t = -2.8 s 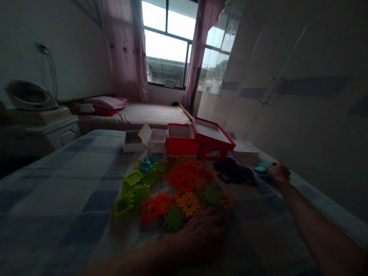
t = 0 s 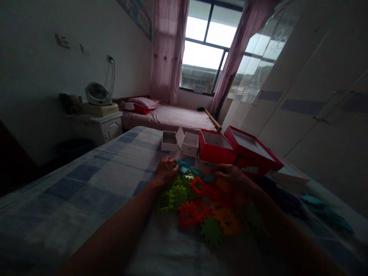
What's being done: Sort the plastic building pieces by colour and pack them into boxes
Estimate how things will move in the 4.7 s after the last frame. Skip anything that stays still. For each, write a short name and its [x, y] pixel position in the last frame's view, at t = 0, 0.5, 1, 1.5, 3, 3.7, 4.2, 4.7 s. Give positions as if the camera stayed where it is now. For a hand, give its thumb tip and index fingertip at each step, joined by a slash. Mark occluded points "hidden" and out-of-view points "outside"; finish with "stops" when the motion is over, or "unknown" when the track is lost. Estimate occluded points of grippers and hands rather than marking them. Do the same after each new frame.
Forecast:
bunch of teal building pieces: [186, 166] [186, 166] [187, 166] [186, 166] [194, 157] [348, 214] hidden hidden
right hand: [214, 171]/[211, 172] [208, 189]/[203, 175] [196, 172]/[195, 166] [196, 164]/[195, 163] [196, 155]/[200, 152] [353, 207]/[367, 214] unknown

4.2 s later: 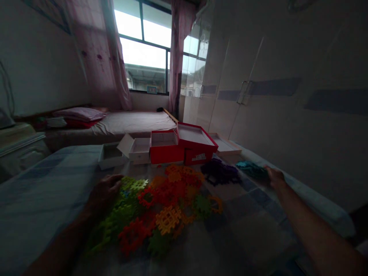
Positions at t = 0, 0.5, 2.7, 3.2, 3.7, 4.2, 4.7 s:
green gear piece: [202, 205] [202, 205] [202, 205] [203, 205] [206, 198] [211, 198] [176, 185]
left hand: [124, 180]/[126, 177] [126, 179]/[128, 174] [121, 176]/[123, 176] [126, 171]/[131, 170] outside [194, 225]/[201, 223] [127, 176]/[131, 176]

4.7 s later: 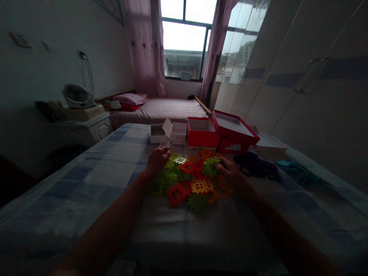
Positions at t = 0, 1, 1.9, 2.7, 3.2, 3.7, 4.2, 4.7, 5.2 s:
green gear piece: [211, 166] [182, 161] hidden hidden hidden hidden hidden hidden hidden
bunch of green building pieces: [173, 165] [172, 165] [168, 160] [156, 181] [152, 182] [179, 150] [305, 192] [303, 196] [298, 199]
left hand: [170, 151]/[171, 153] [167, 154]/[170, 151] [162, 144]/[166, 150] [144, 143]/[154, 144] [142, 142]/[153, 144] [146, 140]/[156, 145] [149, 142]/[158, 147] stops
right hand: [216, 164]/[215, 168] [182, 158]/[186, 158] [166, 166]/[169, 155] [155, 192]/[154, 178] [154, 198]/[151, 180] [182, 148]/[185, 146] [298, 187]/[303, 185] [307, 191]/[311, 187] [321, 193]/[326, 185]

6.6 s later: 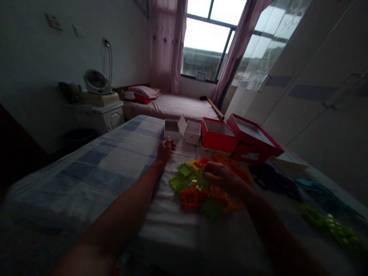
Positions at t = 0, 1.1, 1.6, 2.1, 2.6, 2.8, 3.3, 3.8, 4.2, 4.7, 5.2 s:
bunch of green gears and squares: [187, 179] [184, 176] [185, 179] [187, 180] [182, 183] [181, 183] [190, 168] [279, 186] [309, 224] [311, 228] [311, 228]
left hand: [169, 135]/[174, 143] [170, 135]/[175, 143] [171, 135]/[176, 143] [171, 135]/[176, 144] [172, 136]/[176, 144] [172, 136]/[177, 144] [173, 136]/[177, 145] [175, 138]/[177, 145] [177, 139]/[177, 146] [178, 141]/[179, 147] [182, 145]/[184, 150]
right hand: [206, 174]/[205, 176] [187, 163]/[186, 157] [194, 176]/[185, 166] [195, 177]/[191, 169] [181, 183]/[180, 170] [179, 186]/[178, 171] [188, 161]/[192, 157] [286, 178]/[287, 176] [317, 218]/[321, 217] [301, 216]/[297, 210] [210, 222]/[207, 209]

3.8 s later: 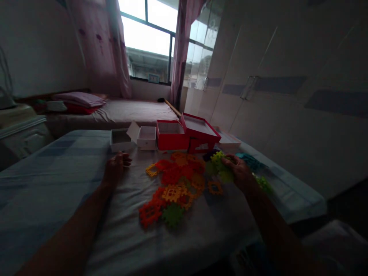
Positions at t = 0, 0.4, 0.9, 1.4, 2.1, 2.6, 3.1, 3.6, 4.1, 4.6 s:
bunch of green gears and squares: [220, 166] [244, 186] [244, 190] stops
green gear piece: [173, 215] [173, 215] [173, 215] [168, 213] [191, 173] [184, 180] [213, 176] [237, 190] [237, 195] [237, 195]
left hand: [123, 150]/[129, 157] [124, 151]/[129, 158] [127, 152]/[132, 158] [133, 156]/[139, 160] [137, 157]/[142, 161] [137, 157]/[142, 162] [137, 157]/[141, 162] stops
right hand: [222, 159]/[224, 157] [246, 180]/[249, 178] [236, 184]/[234, 180] [172, 224]/[167, 213] [193, 172]/[193, 174] [185, 179]/[187, 179] [216, 173]/[217, 167] [242, 191]/[241, 183] [260, 191]/[268, 183] [265, 184]/[261, 183]

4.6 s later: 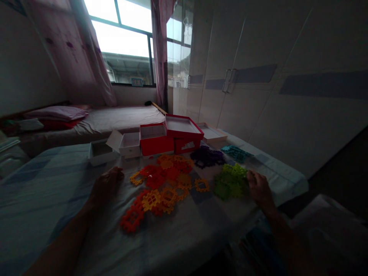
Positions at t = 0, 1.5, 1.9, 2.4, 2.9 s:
left hand: [117, 168]/[123, 172] [154, 181]/[153, 168] [138, 172]/[140, 172] [144, 170]/[146, 167] [152, 181]/[150, 167]
right hand: [249, 173]/[247, 172] [167, 179]/[169, 167] [163, 185]/[159, 183] [171, 171]/[173, 166] [173, 174]/[173, 168]

